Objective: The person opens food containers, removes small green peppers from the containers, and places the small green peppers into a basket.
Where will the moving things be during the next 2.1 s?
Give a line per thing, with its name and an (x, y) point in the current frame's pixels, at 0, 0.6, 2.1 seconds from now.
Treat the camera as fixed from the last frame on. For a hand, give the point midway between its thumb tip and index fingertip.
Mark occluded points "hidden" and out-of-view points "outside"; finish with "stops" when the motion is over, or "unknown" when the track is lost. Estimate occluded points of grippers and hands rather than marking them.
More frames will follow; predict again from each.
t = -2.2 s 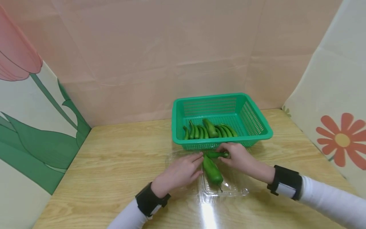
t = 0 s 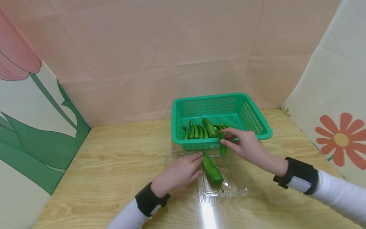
slender dark green pepper: (223, 145) (223, 124) hidden
right hand: (230, 137) (231, 118) unknown

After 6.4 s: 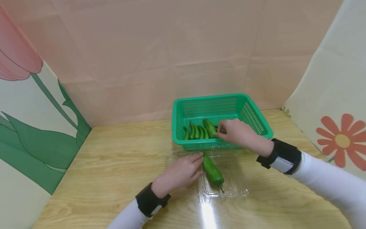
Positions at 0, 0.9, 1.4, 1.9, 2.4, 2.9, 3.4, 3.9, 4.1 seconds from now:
large plump green pepper: (213, 172) (213, 172) (213, 172) (213, 171) (213, 171) (213, 171) (217, 169) (228, 146) hidden

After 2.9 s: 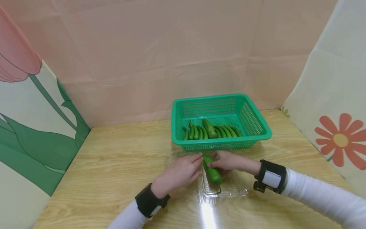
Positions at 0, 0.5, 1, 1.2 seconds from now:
large plump green pepper: (213, 171) (217, 169) (227, 146) hidden
right hand: (219, 164) (222, 161) (232, 138) unknown

